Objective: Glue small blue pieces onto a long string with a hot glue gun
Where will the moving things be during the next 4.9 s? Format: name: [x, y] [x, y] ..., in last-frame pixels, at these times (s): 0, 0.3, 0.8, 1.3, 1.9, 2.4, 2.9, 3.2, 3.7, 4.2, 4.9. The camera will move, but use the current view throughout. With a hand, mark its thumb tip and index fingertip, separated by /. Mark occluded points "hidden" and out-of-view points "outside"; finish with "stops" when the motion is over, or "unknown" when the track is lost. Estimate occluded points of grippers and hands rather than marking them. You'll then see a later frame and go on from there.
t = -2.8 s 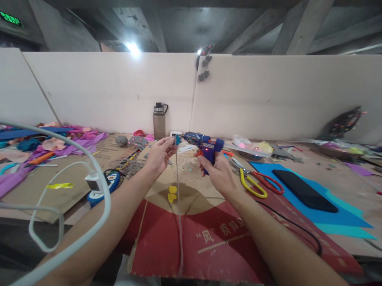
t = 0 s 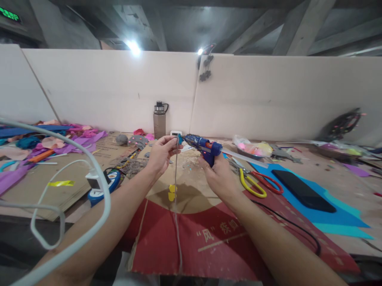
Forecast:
small blue piece on a long grey string: [179, 139] [179, 139] [179, 139] [179, 140] [178, 140] [178, 141] [181, 146] [181, 143] [186, 145] [188, 147] [187, 149]
dark blue hot glue gun: [205, 148] [205, 148] [205, 148] [204, 148] [204, 148] [209, 153] [221, 169] stops
left hand: [178, 138]/[176, 138] [178, 138]/[176, 139] [178, 139]/[176, 139] [178, 139]/[176, 139] [178, 139]/[175, 140] [177, 140]/[174, 140] [180, 146]/[179, 144] [180, 143]/[178, 143] [186, 145]/[183, 144] [188, 145]/[187, 145] [188, 146]/[187, 148]
right hand: [201, 157]/[201, 151] [201, 157]/[201, 150] [200, 157]/[200, 149] [201, 157]/[201, 150] [200, 157]/[200, 153] [205, 159]/[209, 161] [185, 152]/[189, 148] [184, 146]/[186, 144] [191, 146]/[191, 148] stops

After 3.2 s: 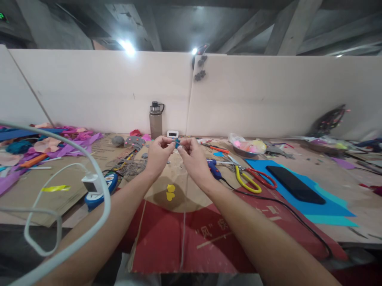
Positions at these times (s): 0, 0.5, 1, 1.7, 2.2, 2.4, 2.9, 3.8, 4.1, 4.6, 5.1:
small blue piece on a long grey string: [177, 143] [182, 145] [184, 147] [183, 149] [187, 148] [188, 148] [186, 150] [187, 149] [195, 143] [210, 153] [213, 142]
left hand: [176, 143]/[174, 143] [182, 145]/[179, 144] [184, 145]/[183, 145] [184, 146]/[183, 148] [185, 146]/[186, 148] [184, 145]/[186, 147] [186, 149]/[184, 152] [175, 145]/[175, 146] [172, 142]/[174, 150] [180, 148]/[181, 152] [170, 143]/[172, 149]
right hand: [180, 146]/[182, 144] [187, 146]/[187, 147] [188, 145]/[188, 148] [188, 145]/[189, 147] [189, 144]/[188, 147] [191, 143]/[190, 148] [189, 145]/[188, 150] [189, 147]/[194, 152] [196, 141]/[201, 147] [206, 148]/[204, 153] [209, 144]/[208, 142]

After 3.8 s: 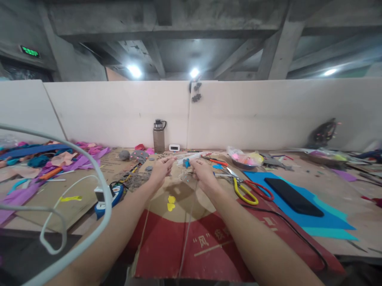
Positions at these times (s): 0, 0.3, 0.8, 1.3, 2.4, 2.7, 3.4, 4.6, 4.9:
small blue piece on a long grey string: [187, 163] [193, 157] [205, 167] [208, 157] [185, 164] stops
left hand: [176, 159]/[176, 160] [174, 156]/[176, 163] [180, 161]/[182, 165] [172, 157]/[174, 163] [180, 171]/[183, 171] [182, 169]/[183, 169] [182, 163]/[185, 165] [186, 165]/[185, 167] [184, 164]/[182, 167]
right hand: [189, 160]/[193, 165] [194, 155]/[200, 160] [201, 162]/[201, 166] [204, 158]/[204, 157] [186, 160]/[190, 166] [187, 160]/[188, 166] [189, 162]/[188, 166] [188, 163]/[188, 167] [187, 164]/[186, 167]

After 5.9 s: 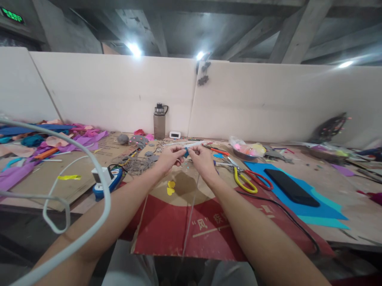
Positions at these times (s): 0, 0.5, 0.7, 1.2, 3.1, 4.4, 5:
small blue piece on a long grey string: [186, 153] [184, 154] [186, 153] [185, 152] [171, 145] stops
dark blue hot glue gun: hidden hidden hidden hidden [208, 157] [192, 145] [191, 145]
left hand: [188, 150]/[186, 152] [185, 151]/[184, 154] [188, 151]/[185, 154] [188, 151]/[185, 152] [173, 142]/[169, 145] stops
right hand: [189, 149]/[189, 153] [188, 150]/[188, 153] [189, 149]/[189, 153] [189, 150]/[189, 153] [205, 159]/[209, 159] [189, 154]/[190, 151] [189, 154]/[188, 149]

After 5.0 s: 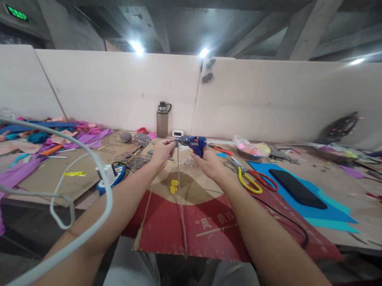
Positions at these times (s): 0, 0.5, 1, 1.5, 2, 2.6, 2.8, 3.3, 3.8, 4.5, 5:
small blue piece on a long grey string: [177, 143] [177, 143] [177, 144] [176, 144] [177, 144] [176, 144] [180, 145] [186, 147] [189, 148] [191, 149] [193, 149]
dark blue hot glue gun: [196, 144] [195, 144] [196, 144] [201, 143] [200, 144] [205, 144] [206, 154] [216, 162] hidden hidden hidden
left hand: [177, 142]/[175, 145] [178, 143]/[175, 145] [177, 143]/[174, 145] [179, 143]/[174, 145] [178, 143]/[174, 145] [177, 142]/[175, 145] [182, 144]/[178, 146] [186, 147]/[186, 146] [189, 148]/[187, 148] [192, 149]/[188, 148] [194, 145]/[193, 148]
right hand: [193, 152]/[192, 148] [193, 152]/[192, 147] [193, 153]/[192, 147] [196, 151]/[196, 150] [194, 153]/[196, 153] [198, 152]/[199, 153] [203, 160]/[204, 163] [186, 153]/[193, 147] [195, 148]/[196, 151] [198, 147]/[197, 154] [198, 146]/[197, 153]

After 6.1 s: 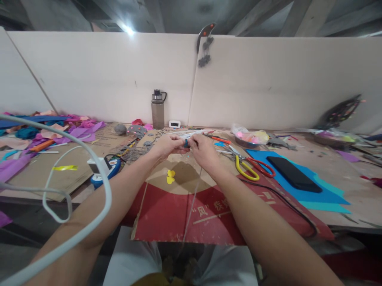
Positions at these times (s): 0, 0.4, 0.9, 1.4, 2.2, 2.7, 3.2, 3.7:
small blue piece on a long grey string: [186, 143] [186, 138] [186, 138] [184, 138] [183, 136] [186, 138] [188, 139] [188, 140]
left hand: [188, 141]/[183, 144] [187, 137]/[182, 141] [189, 142]/[187, 138] [188, 142]/[185, 140] [187, 139]/[183, 136] [191, 142]/[190, 138] [194, 144]/[191, 142] [193, 144]/[191, 142]

